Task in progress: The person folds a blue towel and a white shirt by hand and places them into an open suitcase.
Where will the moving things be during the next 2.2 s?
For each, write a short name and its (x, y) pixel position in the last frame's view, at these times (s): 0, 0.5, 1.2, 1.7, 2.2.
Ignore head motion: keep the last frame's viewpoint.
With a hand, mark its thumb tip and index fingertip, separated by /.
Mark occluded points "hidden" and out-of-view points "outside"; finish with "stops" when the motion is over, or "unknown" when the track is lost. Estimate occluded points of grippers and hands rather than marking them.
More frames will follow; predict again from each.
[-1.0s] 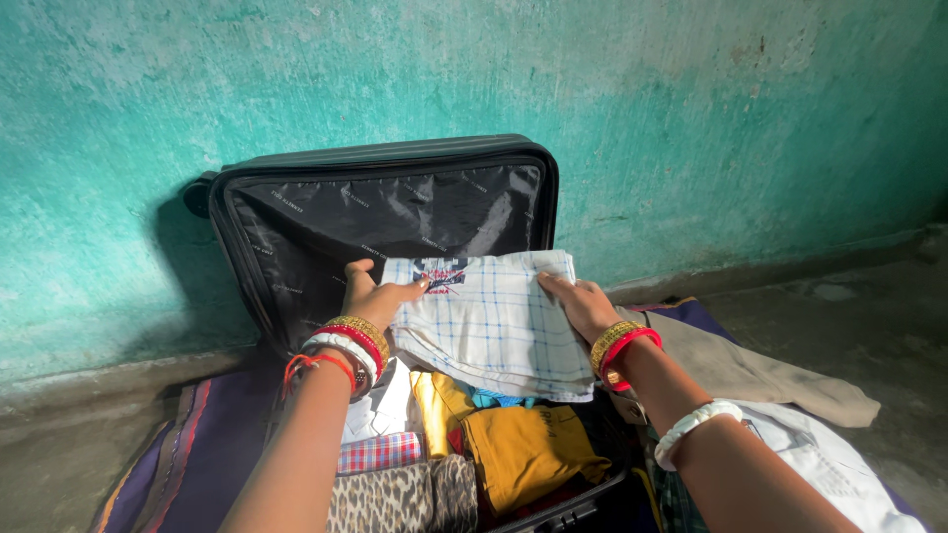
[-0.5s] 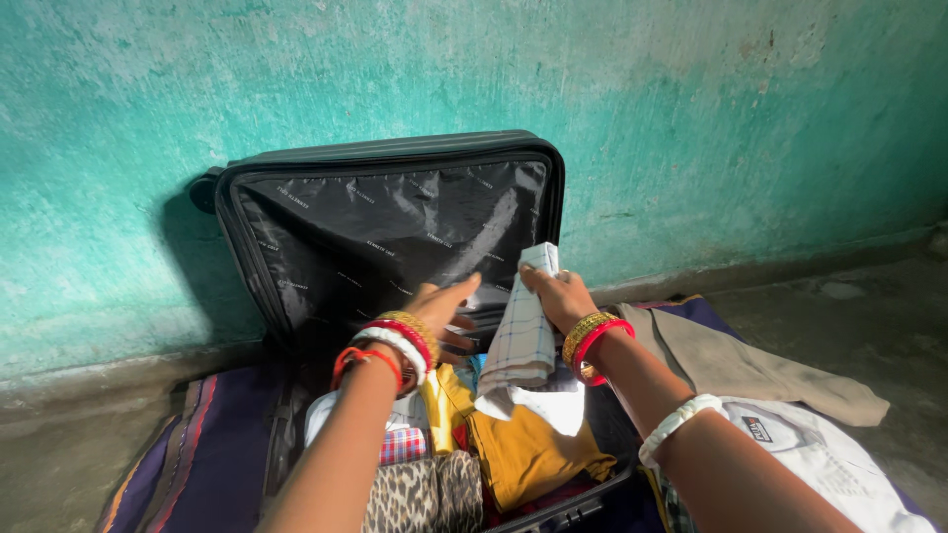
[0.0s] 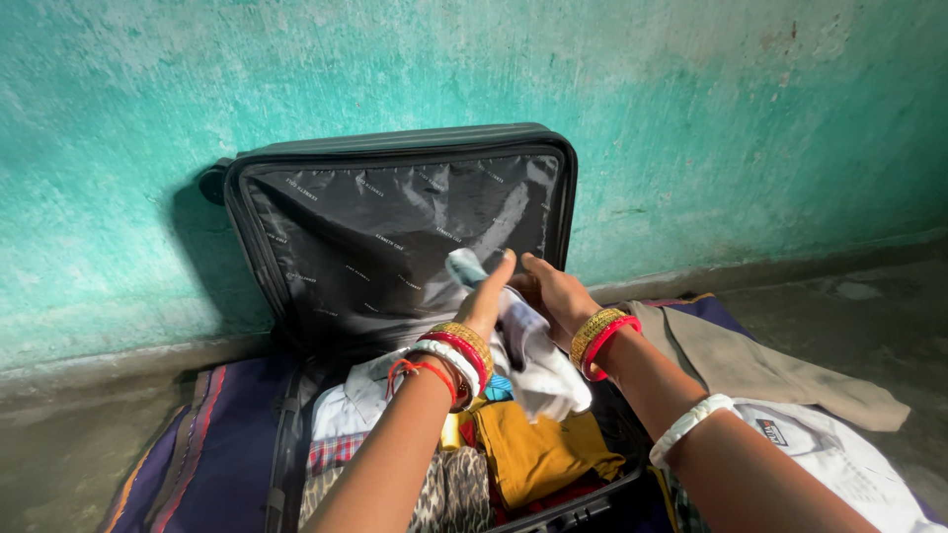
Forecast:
white checked shirt: (521, 338) (484, 318) (456, 307) (420, 364) (406, 393)
left hand: (511, 257)/(505, 290) (463, 281)/(467, 295) (415, 300)/(416, 309) (368, 358)/(375, 366) (341, 402)/(345, 394)
right hand: (529, 252)/(501, 285) (498, 276)/(473, 277) (516, 300)/(461, 350) (461, 346)/(459, 344) (456, 380)/(456, 373)

